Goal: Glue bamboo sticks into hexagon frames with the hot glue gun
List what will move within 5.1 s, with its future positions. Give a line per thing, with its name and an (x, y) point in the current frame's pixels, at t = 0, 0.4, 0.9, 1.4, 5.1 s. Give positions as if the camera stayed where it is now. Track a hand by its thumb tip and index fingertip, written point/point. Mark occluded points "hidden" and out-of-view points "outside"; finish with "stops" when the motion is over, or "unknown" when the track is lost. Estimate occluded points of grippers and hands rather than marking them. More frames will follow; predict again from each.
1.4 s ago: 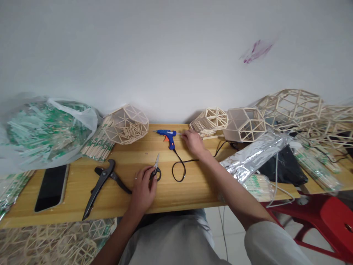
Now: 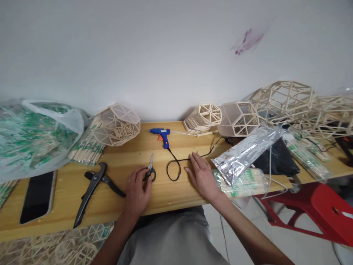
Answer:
left hand: (149, 176)/(150, 171) (153, 185)/(155, 181) (150, 213)/(157, 200) (165, 211)/(171, 206) (130, 134)/(127, 126)
right hand: (187, 168)/(187, 155) (183, 191)/(175, 191) (180, 205)/(174, 194) (175, 210)/(170, 212) unknown

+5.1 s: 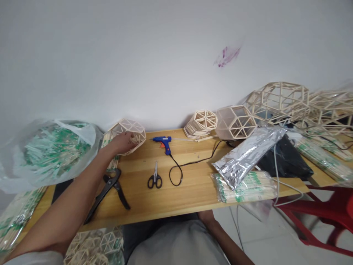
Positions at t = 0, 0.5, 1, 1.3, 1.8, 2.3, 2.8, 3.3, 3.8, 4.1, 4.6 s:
blue hot glue gun: (164, 141) (164, 141) (164, 141) (163, 141) (174, 130) (176, 142) (158, 145) (131, 156) (147, 147) (145, 146) (140, 149)
long translucent glue stick: (184, 140) (184, 140) (184, 140) (183, 140) (195, 133) (196, 142) (183, 142) (119, 175) (115, 168) (113, 165) (110, 160)
hexagonal bamboo frame: (205, 120) (205, 120) (205, 120) (205, 120) (205, 120) (205, 120) (205, 120) (205, 120) (205, 119) (207, 108) (177, 146)
hexagonal bamboo frame: hidden hidden hidden hidden hidden hidden hidden hidden hidden (209, 110) (184, 145)
small bunch of short bamboo sticks: hidden hidden hidden (132, 138) (164, 159) (132, 139) hidden hidden hidden hidden hidden

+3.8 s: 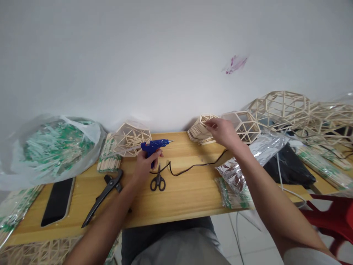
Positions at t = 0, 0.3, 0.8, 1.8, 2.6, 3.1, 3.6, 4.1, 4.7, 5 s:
blue hot glue gun: (152, 147) (150, 147) (145, 149) (120, 142) (89, 185) (130, 159) (125, 169) (133, 152) (156, 160) (156, 160)
long translucent glue stick: (120, 167) (118, 164) (114, 159) hidden (150, 161) (171, 149) (74, 229) (91, 177) (119, 181) (124, 176)
hexagonal bamboo frame: (210, 122) (216, 111) (182, 148) (182, 189) (174, 166) (182, 172) (182, 172) (173, 166) stops
hexagonal bamboo frame: hidden (218, 113) (188, 147) (193, 148) stops
left hand: (161, 150)/(159, 155) (156, 149)/(157, 153) (153, 151)/(155, 154) (121, 139)/(134, 156) (114, 189)/(126, 185) (149, 157)/(146, 175) (135, 187)/(141, 174) (149, 159)/(147, 159) (161, 162)/(156, 167) (162, 161)/(154, 167)
right hand: (208, 126)/(203, 124) (220, 112)/(213, 108) (186, 138)/(185, 138) (174, 179)/(173, 180) (172, 159)/(170, 159) (159, 182)/(156, 189) (137, 204)/(142, 194) (169, 162)/(170, 164) (184, 155)/(177, 152) (180, 155)/(177, 154)

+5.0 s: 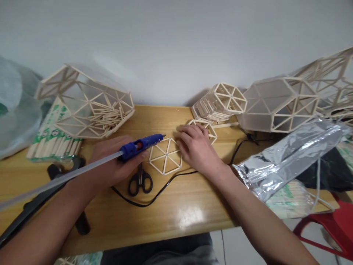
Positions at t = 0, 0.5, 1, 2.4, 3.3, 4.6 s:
blue hot glue gun: (139, 146) (134, 138) hidden (116, 130) (100, 126) (103, 127)
long translucent glue stick: (61, 180) (63, 154) hidden (39, 183) (24, 190) (31, 185)
hexagonal bamboo frame: (166, 156) (172, 150) (171, 142) (157, 143) (152, 133) (154, 137)
left hand: (147, 151)/(132, 160) (140, 143)/(132, 151) unknown
right hand: (179, 141)/(173, 139) (182, 136)/(180, 138) (184, 126)/(189, 128) (165, 152)/(169, 151) (167, 150)/(168, 153) (170, 141)/(180, 155)

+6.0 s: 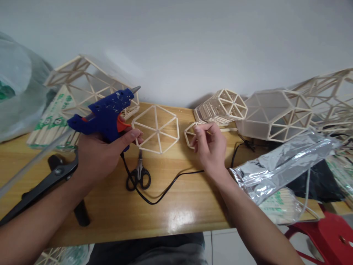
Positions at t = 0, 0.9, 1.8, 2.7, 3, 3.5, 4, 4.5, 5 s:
blue hot glue gun: (105, 116) (115, 121) (120, 123) (128, 130) (126, 128) (122, 125) (119, 123) (115, 121) (140, 135)
long translucent glue stick: (36, 160) (43, 165) (47, 163) (52, 173) (50, 169) (48, 167) (46, 168) (42, 169) (63, 152)
hexagonal bamboo frame: (157, 130) (161, 137) (162, 139) (163, 144) (165, 143) (163, 140) (161, 137) (159, 135) (168, 167)
left hand: (137, 128)/(138, 136) (141, 135)/(138, 141) (142, 135)/(139, 141) (149, 144)/(143, 145) (148, 142)/(143, 145) (145, 138)/(142, 143) (142, 135)/(139, 140) (141, 132)/(138, 139) (156, 150)/(147, 155)
right hand: (195, 125)/(194, 134) (189, 125)/(189, 133) (184, 130)/(185, 134) (179, 138)/(179, 141) (184, 129)/(185, 136) (196, 120)/(197, 127) (187, 126)/(192, 134) (179, 136)/(183, 145) (175, 139)/(172, 138)

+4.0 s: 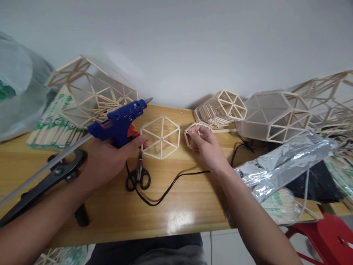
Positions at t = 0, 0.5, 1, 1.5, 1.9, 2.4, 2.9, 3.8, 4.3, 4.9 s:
blue hot glue gun: (119, 124) (116, 122) (140, 136) (142, 138) (132, 128) (134, 130) (127, 126) (133, 130) (131, 128) (129, 127)
long translucent glue stick: (46, 168) (42, 169) (63, 152) (70, 148) (50, 155) (54, 154) (50, 155) (52, 158) (51, 156) (50, 156)
hexagonal bamboo frame: (161, 138) (159, 136) (168, 168) (166, 173) (164, 158) (165, 161) (162, 153) (162, 156) (162, 156) (163, 154)
left hand: (142, 135)/(138, 140) (141, 133)/(138, 139) (156, 151)/(147, 155) (158, 156)/(149, 162) (151, 144)/(145, 150) (152, 146)/(145, 152) (149, 140)/(143, 147) (153, 144)/(146, 150) (150, 142)/(145, 151) (150, 141)/(144, 147)
right hand: (187, 127)/(191, 135) (179, 136)/(182, 146) (175, 139)/(171, 139) (176, 142)/(176, 144) (185, 133)/(188, 126) (191, 130)/(191, 125) (186, 128)/(184, 130) (171, 143)/(176, 148) (176, 139)/(175, 145) (197, 123)/(196, 127)

